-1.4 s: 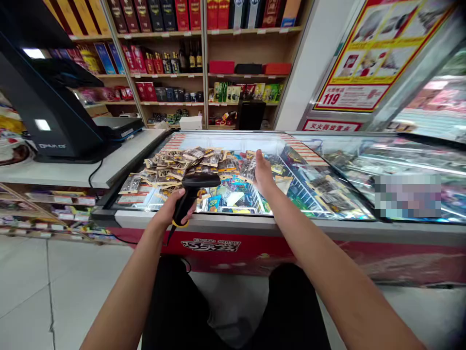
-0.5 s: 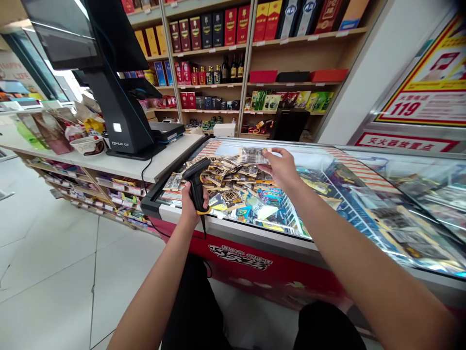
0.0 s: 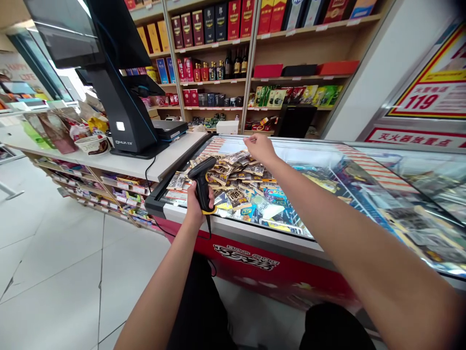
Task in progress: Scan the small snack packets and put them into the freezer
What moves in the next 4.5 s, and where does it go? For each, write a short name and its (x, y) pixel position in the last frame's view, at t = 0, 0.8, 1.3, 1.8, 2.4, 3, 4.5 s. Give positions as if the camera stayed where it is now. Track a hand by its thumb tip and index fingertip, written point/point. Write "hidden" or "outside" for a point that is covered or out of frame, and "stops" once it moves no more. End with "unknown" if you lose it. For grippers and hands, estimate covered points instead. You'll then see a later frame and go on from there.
black and yellow barcode scanner: (202, 180) (258, 186) (265, 196) (273, 201) (254, 189) (200, 182) (274, 201)
small brown and gold snack packet: hidden (428, 234) (422, 194) (323, 176) (324, 176) (252, 152) (233, 160)
left hand: (197, 177)/(211, 182) (250, 182)/(260, 188) (259, 190)/(267, 197) (271, 198)/(273, 205) (249, 190)/(257, 192) (194, 181)/(206, 190) (268, 197)/(274, 202)
right hand: (244, 140)/(246, 143) (405, 223)/(443, 217) (392, 196)/(419, 183) (320, 172)/(319, 171) (319, 168)/(320, 174) (249, 143)/(254, 146) unknown

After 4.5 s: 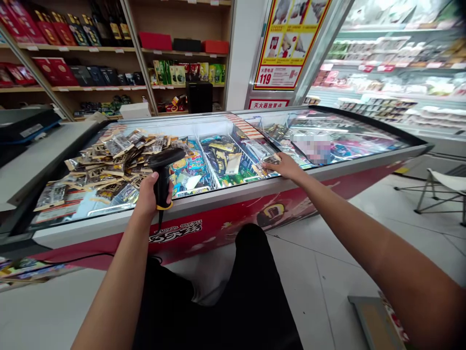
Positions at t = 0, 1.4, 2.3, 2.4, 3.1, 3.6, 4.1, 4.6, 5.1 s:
black and yellow barcode scanner: (162, 172) (161, 170) (184, 167) (182, 164) (177, 169) (177, 169) (177, 169) (191, 164) (217, 155)
small brown and gold snack packet: hidden (197, 145) (126, 135) stops
left hand: (159, 170)/(173, 173) (159, 171)/(170, 175) (185, 181)/(182, 168) (181, 182)/(179, 167) (157, 160)/(142, 142) (166, 174)/(146, 148) (125, 179)/(125, 172) (142, 183)/(144, 179) (128, 165)/(128, 159)

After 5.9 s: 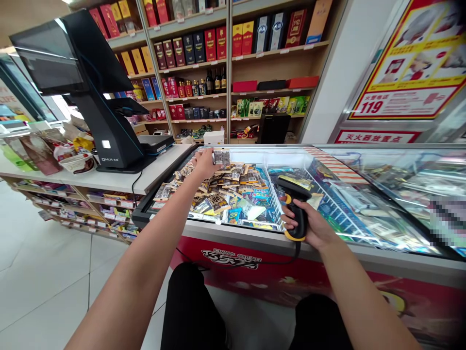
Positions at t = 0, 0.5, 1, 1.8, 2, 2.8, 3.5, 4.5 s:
black and yellow barcode scanner: (294, 204) (297, 204) (311, 209) (326, 219) (359, 227) (361, 241) (318, 234) (312, 223)
small brown and gold snack packet: (221, 157) (222, 151) (266, 179) (268, 187) (292, 195) (348, 204) (357, 207) (357, 207)
small brown and gold snack packet: hidden hidden hidden hidden hidden hidden (201, 170) (256, 180)
left hand: (221, 167)/(214, 154) (220, 156)/(215, 144) (269, 183)/(263, 175) (271, 194)/(263, 179) (294, 204)/(286, 185) (334, 222)/(345, 210) (210, 164)/(202, 165) (261, 182)/(258, 176)
right hand: (290, 201)/(286, 203) (292, 199)/(286, 200) (312, 206)/(299, 206) (322, 212)/(310, 215) (358, 218)/(338, 220) (364, 234)/(343, 236) (320, 227)/(306, 230) (298, 220)/(301, 231)

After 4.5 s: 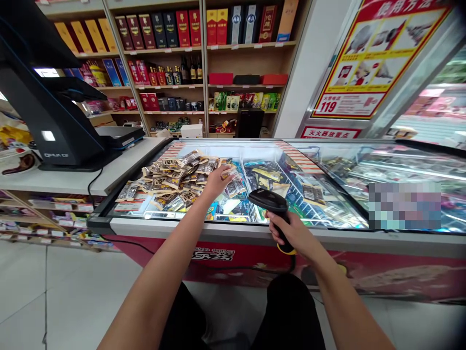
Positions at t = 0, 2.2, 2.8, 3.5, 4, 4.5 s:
black and yellow barcode scanner: (276, 213) (385, 196) (363, 177) (343, 179) (339, 179) (309, 189)
small brown and gold snack packet: (229, 174) (290, 185) (299, 183) hidden hidden hidden
small brown and gold snack packet: hidden hidden hidden (191, 158) (223, 147) (236, 155)
left hand: (233, 176)/(231, 170) (286, 187)/(288, 183) (281, 184)/(286, 180) (190, 159)/(186, 159) (223, 156)/(222, 153) unknown
right hand: (265, 211)/(268, 221) (352, 208)/(349, 203) (376, 183)/(358, 181) (350, 182)/(342, 185) (343, 172)/(331, 177) (310, 180)/(301, 189)

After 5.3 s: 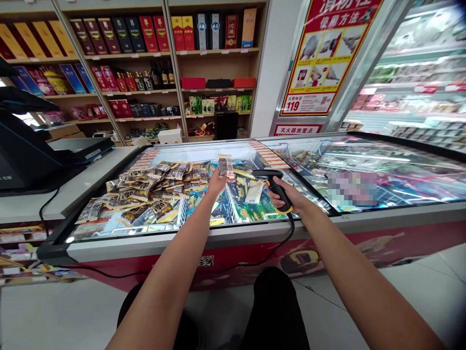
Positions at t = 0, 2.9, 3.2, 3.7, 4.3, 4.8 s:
black and yellow barcode scanner: (275, 186) (302, 172) (301, 173) (282, 184) (279, 186) (276, 188)
small brown and gold snack packet: hidden (222, 166) (229, 173) (218, 171) stops
left hand: (228, 175)/(223, 167) (221, 171)/(215, 170) (229, 181)/(226, 179) (219, 169)/(217, 172) (222, 173)/(220, 170) (221, 175)/(219, 172)
right hand: (272, 178)/(268, 188) (318, 169)/(304, 171) (300, 167)/(290, 173) (281, 176)/(279, 187) (277, 178)/(272, 188) (274, 179)/(270, 188)

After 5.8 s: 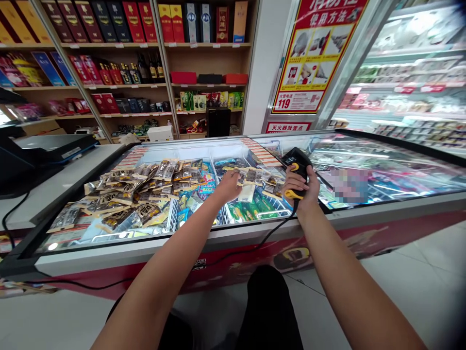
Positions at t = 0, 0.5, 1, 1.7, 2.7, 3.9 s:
black and yellow barcode scanner: (296, 172) (299, 172) (296, 172) (267, 169) (249, 177) (285, 160)
small brown and gold snack packet: (249, 176) (263, 174) (261, 172) hidden hidden hidden
small brown and gold snack packet: hidden hidden hidden (169, 169) (200, 160) (247, 180)
left hand: (241, 190)/(244, 181) (261, 189)/(262, 176) (209, 173)/(206, 161) (169, 167)/(163, 168) (200, 168)/(196, 158) (247, 187)/(245, 179)
right hand: (307, 167)/(297, 167) (312, 167)/(302, 166) (310, 168)/(295, 167) (269, 160)/(261, 166) (244, 169)/(243, 178) (298, 158)/(289, 153)

